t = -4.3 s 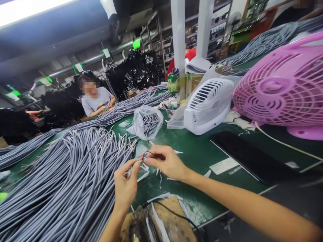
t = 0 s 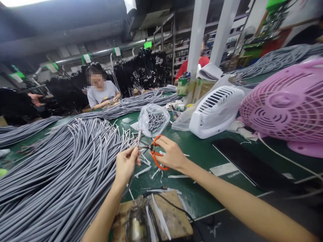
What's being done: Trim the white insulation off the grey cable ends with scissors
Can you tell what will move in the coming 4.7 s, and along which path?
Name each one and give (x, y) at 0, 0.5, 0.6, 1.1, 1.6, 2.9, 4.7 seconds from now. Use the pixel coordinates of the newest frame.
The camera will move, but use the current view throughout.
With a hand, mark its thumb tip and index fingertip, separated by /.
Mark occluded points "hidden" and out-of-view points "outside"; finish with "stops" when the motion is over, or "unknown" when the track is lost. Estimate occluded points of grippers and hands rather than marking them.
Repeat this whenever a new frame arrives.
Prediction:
orange-handled scissors: (155, 149) (158, 156) (160, 149) (162, 143) (159, 147) (156, 156) (174, 150)
grey cable: (137, 147) (140, 148) (140, 148) (147, 152) (143, 150) (141, 152) hidden
left hand: (142, 147)/(142, 151) (145, 149)/(144, 151) (145, 149)/(144, 150) (151, 152)/(151, 164) (145, 146)/(147, 147) (141, 155)/(142, 161) outside
right hand: (152, 150)/(153, 147) (153, 152)/(161, 157) (151, 148)/(162, 154) (148, 147)/(158, 146) (148, 150)/(156, 150) (145, 159)/(158, 159) (160, 183)/(158, 190)

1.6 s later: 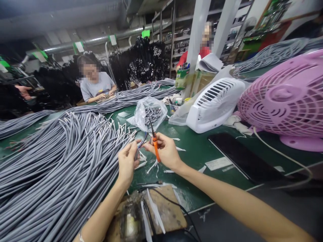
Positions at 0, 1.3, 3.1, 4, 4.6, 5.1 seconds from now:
orange-handled scissors: (155, 143) (151, 152) (171, 139) stops
grey cable: hidden hidden hidden (141, 143) (153, 144) (152, 146)
small dark blade tool: hidden hidden hidden (160, 145) (167, 137) (175, 137)
left hand: (140, 142)/(142, 142) (136, 151)/(137, 157) outside (138, 151)/(138, 155) (151, 150)/(154, 148) (150, 149)/(153, 149)
right hand: (143, 146)/(152, 145) (140, 155)/(153, 154) (156, 178)/(153, 185) (149, 144)/(147, 150) (155, 134)/(157, 143) (158, 131)/(157, 139)

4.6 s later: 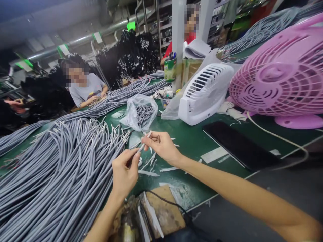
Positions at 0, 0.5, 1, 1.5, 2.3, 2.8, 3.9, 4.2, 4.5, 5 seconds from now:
grey cable: (141, 148) (140, 150) (140, 147) (131, 146) (133, 147) (136, 149) (136, 149) (138, 149) (128, 145) (132, 147)
small dark blade tool: (154, 138) (161, 138) (154, 143) (150, 151) (151, 151) (151, 153) (151, 154) (151, 152) stops
left hand: (141, 154)/(144, 151) (138, 154)/(143, 152) (138, 153)/(142, 148) (131, 152)/(132, 144) (133, 154)/(134, 146) (134, 155)/(137, 147) (135, 155)/(137, 149) (137, 156)/(139, 151) (130, 147)/(133, 149) (132, 151)/(136, 155)
right hand: (139, 138)/(145, 146) (141, 135)/(144, 142) (137, 140)/(142, 143) (138, 146)/(140, 156) (139, 148)/(146, 159) (137, 149)/(145, 161) (138, 149)/(147, 161) (138, 147)/(143, 159) (133, 181)/(135, 186) (137, 149)/(144, 161)

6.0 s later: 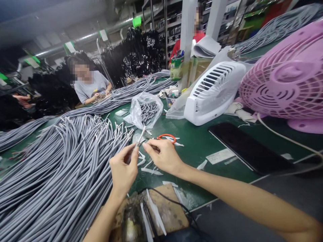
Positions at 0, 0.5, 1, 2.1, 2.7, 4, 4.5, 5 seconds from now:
small dark blade tool: (154, 148) (154, 155) (154, 150) (155, 148) (150, 157) (155, 156) (153, 150) (153, 148)
left hand: (137, 149)/(138, 145) (139, 149)/(141, 147) (136, 149)/(138, 146) (140, 150)/(142, 147) (135, 150)/(139, 146) (135, 148)/(140, 149) (136, 145)/(137, 153) (139, 148)/(138, 159)
right hand: (143, 143)/(152, 156) (143, 149)/(146, 158) (144, 146)/(151, 157) (142, 144)/(150, 156) (139, 156)/(141, 165) (142, 158)/(145, 167) (142, 145)/(152, 156) (140, 145)/(144, 156)

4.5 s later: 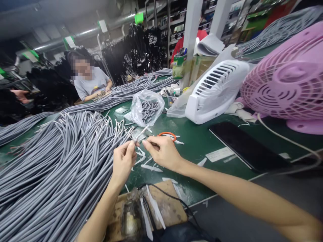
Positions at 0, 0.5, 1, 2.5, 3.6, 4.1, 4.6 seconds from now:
grey cable: (136, 139) (141, 140) (133, 137) (142, 138) (130, 134) (129, 135) (135, 136)
small dark blade tool: (154, 146) (155, 144) (156, 150) (155, 139) hidden hidden hidden
left hand: (138, 141)/(139, 148) (141, 144)/(139, 155) (134, 138)/(135, 146) (142, 142)/(140, 140) (128, 134)/(127, 140) (132, 139)/(129, 135) (136, 139)/(131, 136)
right hand: (144, 141)/(153, 152) (142, 141)/(145, 152) (143, 151)/(150, 163) (143, 139)/(142, 142) (135, 145)/(139, 149) (138, 130)/(138, 132) (138, 136)/(134, 128)

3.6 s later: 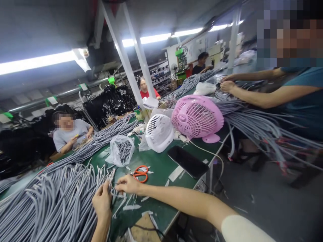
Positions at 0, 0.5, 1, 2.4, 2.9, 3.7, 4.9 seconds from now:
grey cable: (110, 179) (108, 181) (113, 180) (113, 183) (115, 183) (114, 184) (110, 183)
left hand: (107, 180)/(108, 186) (110, 184)/(108, 181) (112, 182)/(110, 181) (114, 185)/(114, 186) (114, 186)/(114, 186) (115, 184)/(116, 187) (108, 184)/(108, 195)
right hand: (115, 189)/(118, 192) (118, 172)/(118, 175) (115, 179)/(113, 173) (117, 179)/(119, 183) (121, 180)/(123, 185) (112, 190)/(111, 195) (121, 171)/(121, 174)

